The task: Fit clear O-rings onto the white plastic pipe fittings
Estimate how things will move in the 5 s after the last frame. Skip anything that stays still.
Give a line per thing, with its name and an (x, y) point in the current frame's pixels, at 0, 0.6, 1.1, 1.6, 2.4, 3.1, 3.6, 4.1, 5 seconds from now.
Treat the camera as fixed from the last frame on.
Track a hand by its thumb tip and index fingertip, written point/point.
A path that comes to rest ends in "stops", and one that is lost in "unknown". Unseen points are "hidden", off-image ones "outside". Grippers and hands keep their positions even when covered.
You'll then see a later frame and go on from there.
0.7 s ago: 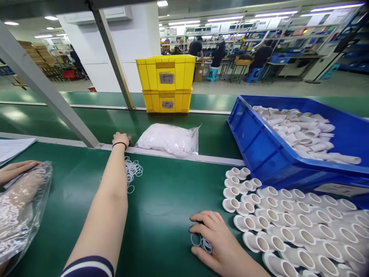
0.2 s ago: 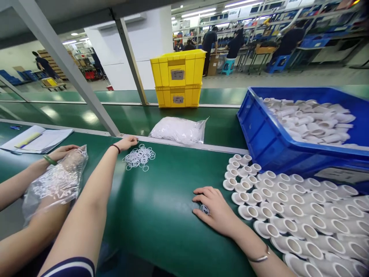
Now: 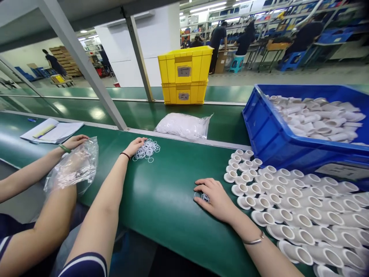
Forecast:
bunch of clear O-rings: (146, 149) (150, 150) (153, 146) (152, 148) (152, 147) (150, 146) (143, 146) (136, 143) (200, 188)
left hand: (145, 141)/(144, 144) (155, 153)/(153, 143) (155, 149)/(154, 144) (156, 151)/(152, 143) (154, 150)/(150, 147) (152, 149)/(150, 147) (148, 147)/(144, 146) (144, 143)/(138, 143) (205, 187)/(206, 180)
right hand: (197, 198)/(195, 192) (196, 197)/(195, 192) (197, 200)/(196, 193) (196, 199)/(196, 192) (198, 200)/(196, 194) (197, 199)/(195, 192) (197, 199)/(195, 193) (197, 199)/(196, 193) (196, 203)/(204, 175)

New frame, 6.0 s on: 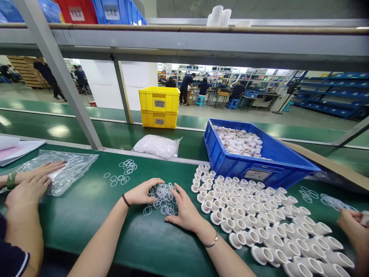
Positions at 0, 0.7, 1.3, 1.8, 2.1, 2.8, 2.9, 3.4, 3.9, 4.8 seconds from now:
small cluster of clear O-rings: (125, 171) (125, 171) (125, 171) (131, 171) (130, 172) (131, 179) (133, 179) (136, 181) (137, 180) (148, 185)
left hand: (155, 200)/(164, 182) (155, 189)/(157, 190) (115, 167)/(111, 166) (133, 172)/(134, 163) (118, 160)/(122, 156) (138, 160)/(141, 159) (141, 151)/(143, 150) (131, 166)/(140, 168) (128, 163)/(138, 162) (146, 172)/(152, 172)
right hand: (167, 221)/(170, 189) (169, 220)/(170, 190) (167, 216)/(170, 189) (168, 216)/(170, 189) (168, 215)/(170, 189) (169, 218)/(170, 190) (170, 219)/(170, 190) (168, 216)/(170, 189) (169, 214)/(170, 190) (168, 211)/(169, 189)

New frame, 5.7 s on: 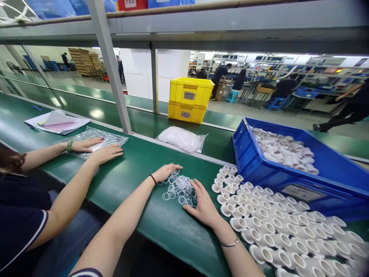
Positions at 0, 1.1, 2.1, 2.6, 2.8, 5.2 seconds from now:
single clear O-ring: hidden hidden (152, 184) (153, 185) (164, 185) hidden
left hand: (175, 165)/(182, 168) (183, 172)/(190, 171) (147, 155)/(157, 156) (154, 184)/(153, 187) (161, 179)/(163, 180) unknown

